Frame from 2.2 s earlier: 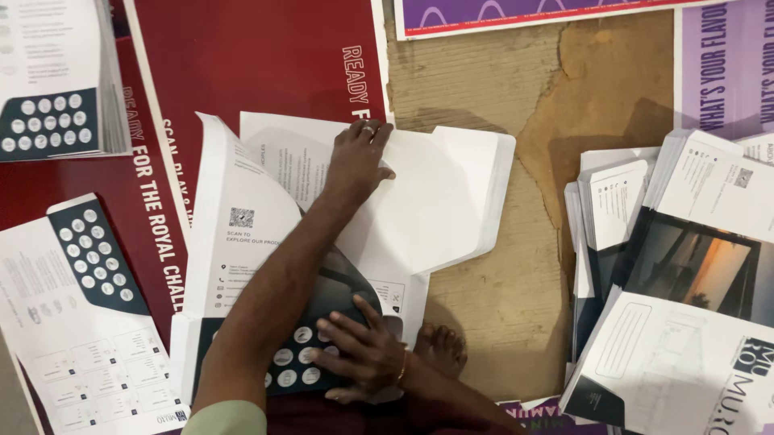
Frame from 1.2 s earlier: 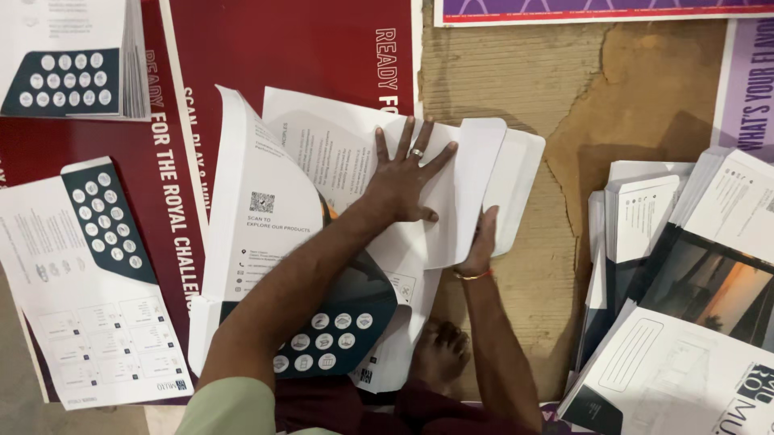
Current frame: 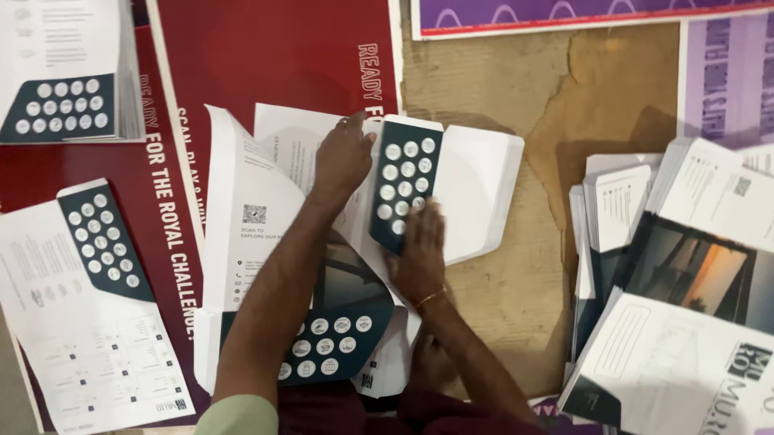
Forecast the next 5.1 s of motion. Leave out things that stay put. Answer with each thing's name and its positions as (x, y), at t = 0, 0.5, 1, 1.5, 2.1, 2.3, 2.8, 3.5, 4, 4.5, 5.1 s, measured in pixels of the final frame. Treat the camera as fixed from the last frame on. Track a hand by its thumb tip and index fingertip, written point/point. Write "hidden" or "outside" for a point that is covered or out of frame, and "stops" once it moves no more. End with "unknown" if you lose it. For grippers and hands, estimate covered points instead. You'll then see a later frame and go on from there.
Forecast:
white and teal folder sheet: (369, 224) (291, 269) (287, 268) (282, 262) (282, 262) (282, 262) (282, 262) (282, 262) hidden hidden hidden
white and teal folder sheet: hidden (408, 216) (408, 216) (408, 216) (396, 223) (392, 224) (382, 223) (374, 222) (300, 274) (293, 271) (288, 266)
left hand: (373, 134)/(363, 111) (297, 127)/(302, 120) (400, 169)/(400, 118) (400, 171)/(398, 126) (427, 223)/(443, 146) (430, 227)/(445, 147) (387, 155)/(387, 121) (394, 142)/(372, 107) (285, 109)/(295, 112) (405, 181)/(403, 126) (404, 184)/(403, 130)
right hand: (390, 244)/(418, 207) (344, 363)/(337, 305) (340, 394)/(324, 331) (387, 323)/(415, 261) (500, 208)/(478, 191) (491, 205)/(459, 189) (402, 184)/(441, 137) (384, 253)/(422, 207) (351, 371)/(337, 315) (332, 401)/(321, 344) (424, 297)/(456, 256)

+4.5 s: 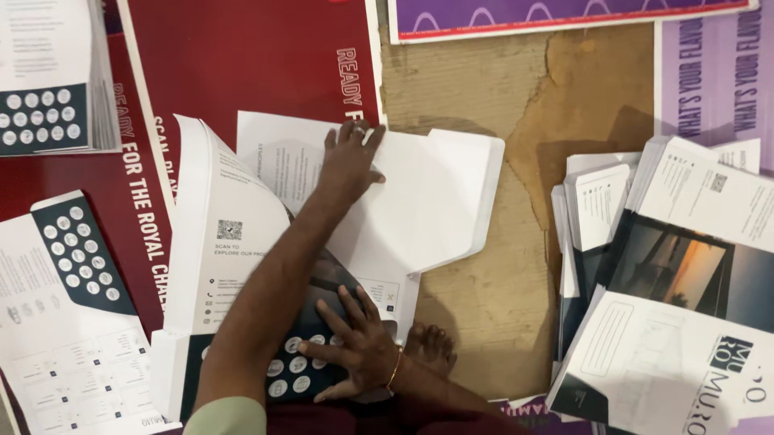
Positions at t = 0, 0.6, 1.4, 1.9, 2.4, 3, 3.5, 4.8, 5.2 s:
white and teal folder sheet: (377, 224) (377, 224) (369, 227) (360, 229) (357, 224) (358, 220) (277, 286) (267, 265) (267, 265)
left hand: (383, 178)/(378, 123) (382, 181)/(377, 127) (414, 232)/(423, 148) (363, 158)/(359, 121) (376, 185)/(367, 130) (383, 158)/(380, 158) (249, 111)/(265, 127) (372, 180)/(375, 126) (388, 191)/(390, 125)
right hand: (315, 400)/(302, 343) (402, 292)/(432, 250) (478, 201)/(445, 180) (374, 203)/(409, 153) (375, 210)/(404, 161) (379, 250)/(412, 211) (338, 373)/(326, 324) (484, 233)/(521, 204) (486, 214)/(481, 190)

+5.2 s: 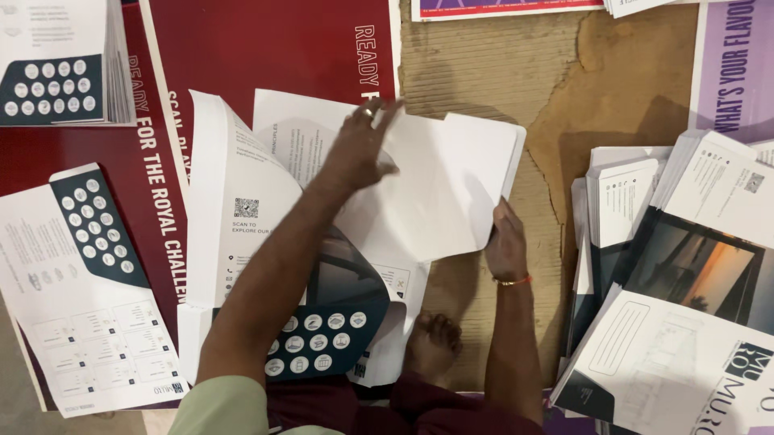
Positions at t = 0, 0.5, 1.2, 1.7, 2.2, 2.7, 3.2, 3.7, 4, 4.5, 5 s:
white and teal folder sheet: (389, 211) (382, 217) (365, 209) (369, 212) (277, 272) (266, 258) (271, 253) stops
white and teal folder sheet: hidden hidden hidden hidden (384, 217) (384, 217) (384, 217) (383, 220) (374, 219) (368, 215) (373, 221)
left hand: (398, 177)/(404, 109) (423, 217)/(442, 141) (380, 154)/(369, 106) (376, 127)/(364, 104) (268, 83)/(275, 63) (389, 167)/(390, 105) (388, 169)/(385, 115) (420, 224)/(442, 142) (424, 214)/(438, 144) (374, 137)/(363, 113) (369, 132)/(354, 115)
right hand: (498, 206)/(494, 181) (479, 195)/(452, 173) (391, 155)/(430, 106) (383, 239)/(419, 195) (328, 368)/(324, 313) (315, 380)/(310, 329) (371, 328)/(407, 271) (495, 201)/(484, 177) (446, 194)/(442, 158) (403, 160)/(443, 114) (393, 243)/(432, 203)

